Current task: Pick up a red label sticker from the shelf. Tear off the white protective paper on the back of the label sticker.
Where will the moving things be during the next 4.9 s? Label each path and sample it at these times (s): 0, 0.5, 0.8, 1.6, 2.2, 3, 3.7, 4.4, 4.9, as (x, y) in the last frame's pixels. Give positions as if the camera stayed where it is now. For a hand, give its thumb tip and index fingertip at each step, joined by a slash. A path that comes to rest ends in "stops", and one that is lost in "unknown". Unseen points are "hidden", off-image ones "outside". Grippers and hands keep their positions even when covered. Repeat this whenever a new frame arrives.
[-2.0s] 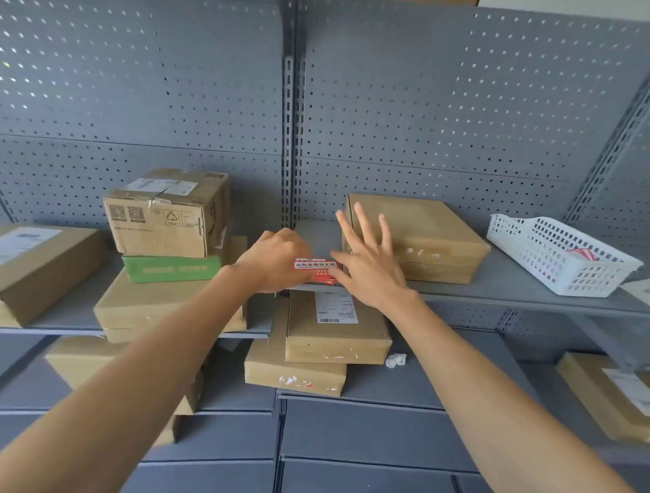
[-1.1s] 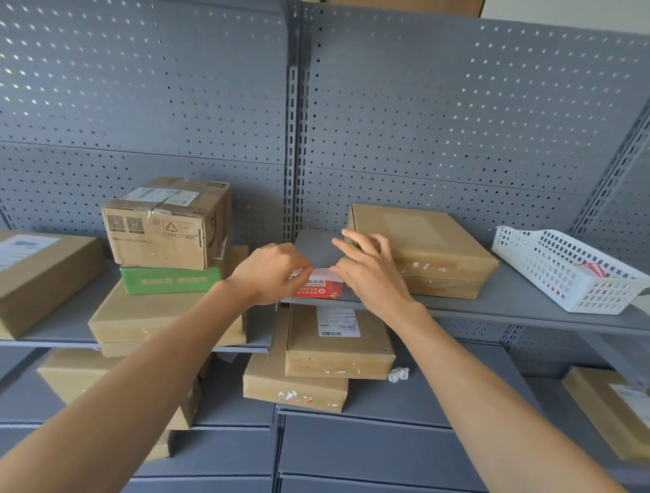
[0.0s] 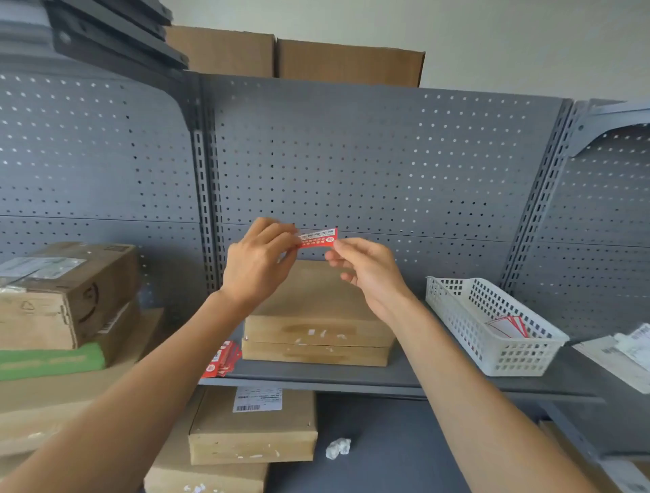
red and white label sticker: (316, 239) (341, 220) (334, 213) (340, 208) (348, 205) (336, 214) (293, 198) (362, 210) (440, 237)
white backing paper with red edges: hidden hidden hidden hidden hidden (343, 208) (347, 210) (425, 223) (510, 290)
left hand: (293, 241)/(295, 239) (320, 218)/(326, 234) (317, 214)/(323, 227) (293, 195)/(281, 185) (340, 212)/(346, 217) (322, 214)/(329, 225) (259, 199)/(270, 203) (339, 207)/(348, 209) (414, 231)/(424, 236)
right hand: (336, 242)/(329, 247) (368, 240)/(359, 243) (367, 236)/(359, 238) (369, 229)/(362, 232) (351, 216)/(347, 221) (345, 225)/(343, 230) (376, 227)/(373, 227) (446, 239)/(441, 242) (526, 295)/(518, 302)

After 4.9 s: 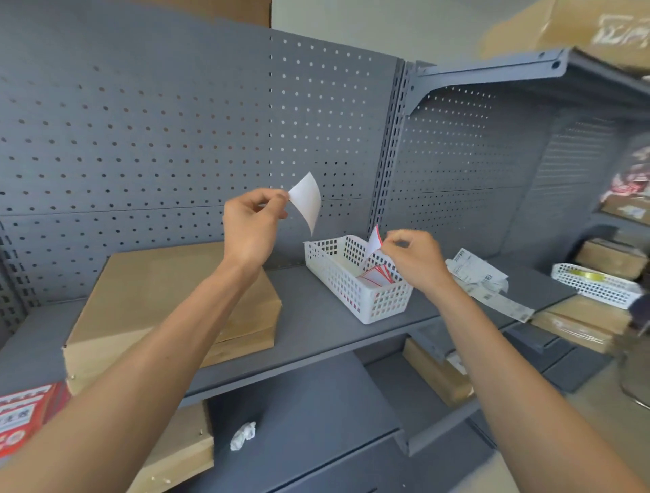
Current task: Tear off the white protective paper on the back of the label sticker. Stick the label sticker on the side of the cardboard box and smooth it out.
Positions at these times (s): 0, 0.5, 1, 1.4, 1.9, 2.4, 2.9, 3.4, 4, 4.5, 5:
red and white label sticker: (306, 201) (307, 209) (291, 215) (258, 219) (214, 215) (184, 263) (181, 352) stops
white backing paper with red edges: (374, 244) (369, 275) stops
left hand: (279, 197)/(290, 202) (283, 202)/(293, 210) (274, 209)/(281, 221) (264, 229)/(264, 232) (176, 217)/(179, 227) (140, 262)/(139, 268) (142, 356)/(140, 361) (148, 357)/(147, 362) (148, 357)/(143, 362) stops
right hand: (387, 246)/(381, 253) (401, 269)/(392, 276) (300, 201)/(303, 222) (279, 218)/(280, 227) (253, 209)/(246, 219) (229, 257)/(230, 262) (222, 343)/(226, 349) (226, 348)/(228, 351) (222, 346)/(226, 354) stops

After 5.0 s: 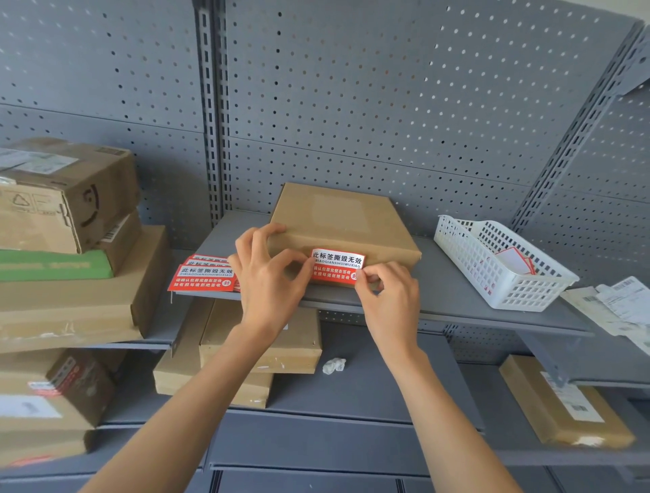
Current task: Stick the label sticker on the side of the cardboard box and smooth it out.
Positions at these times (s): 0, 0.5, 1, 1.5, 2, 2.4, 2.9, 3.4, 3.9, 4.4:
red and white label sticker: (336, 267) (336, 266) (333, 266) (359, 213) (356, 216) (358, 215) (360, 214) (360, 211) (364, 213) (359, 216)
flat brown cardboard box: (340, 234) (340, 234) (340, 234) (356, 213) stops
left hand: (312, 258)/(304, 266) (311, 258)/(299, 258) (308, 257)/(302, 233) (345, 184)/(327, 175) (326, 183)/(326, 176) (326, 179)/(328, 175) (324, 185)/(325, 169) (337, 200)/(324, 164) (338, 217)/(329, 167) (347, 230)/(327, 168)
right hand: (362, 275)/(364, 284) (359, 272)/(365, 282) (360, 256)/(381, 233) (369, 188)/(401, 188) (388, 193)/(396, 191) (397, 191)/(399, 187) (410, 194)/(405, 180) (399, 202)/(407, 177) (382, 219)/(407, 178) (365, 232)/(403, 180)

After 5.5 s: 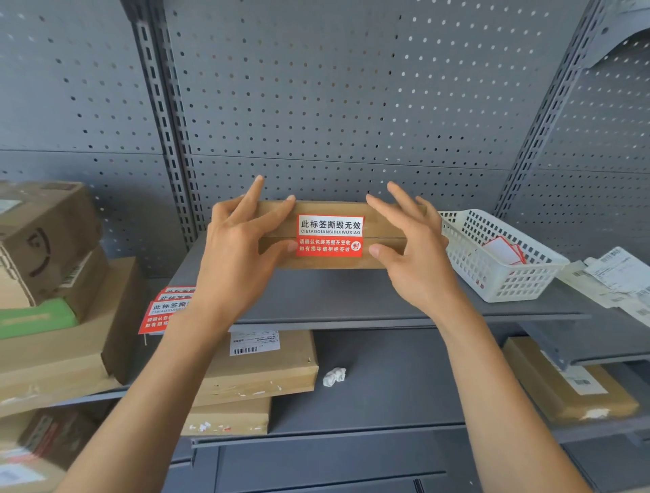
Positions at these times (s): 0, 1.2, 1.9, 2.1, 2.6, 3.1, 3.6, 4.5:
red and white label sticker: (330, 236) (328, 242) (325, 234) (325, 233) (321, 233) (321, 252) (319, 252) (325, 253)
left hand: (292, 241)/(291, 196) (294, 215)/(290, 192) (296, 235)/(286, 188) (307, 252)/(287, 188) (276, 245)/(283, 193) (315, 244)/(285, 206) (284, 224)/(284, 204) (292, 290)/(284, 218)
right hand: (370, 246)/(369, 194) (382, 220)/(368, 202) (357, 235)/(362, 195) (339, 250)/(360, 192) (381, 244)/(361, 197) (335, 225)/(356, 211) (357, 224)/(356, 209) (379, 258)/(368, 208)

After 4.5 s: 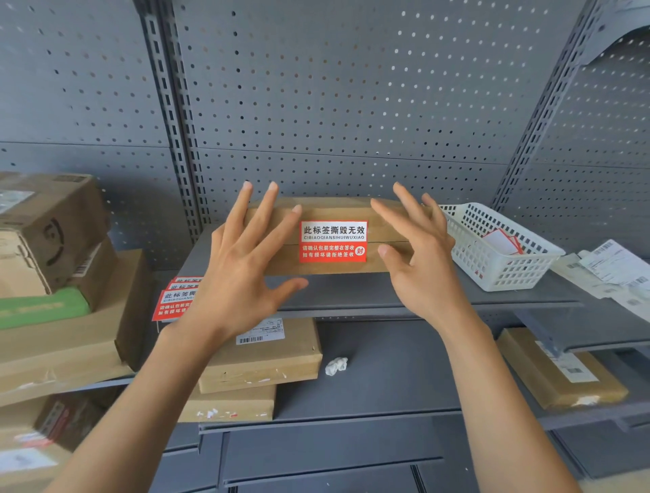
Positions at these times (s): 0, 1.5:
red and white label sticker: (333, 242) (327, 288)
flat brown cardboard box: (332, 236) (324, 253)
left hand: (301, 278)/(294, 208) (280, 267)/(281, 248)
right hand: (384, 248)/(374, 200) (382, 276)/(372, 246)

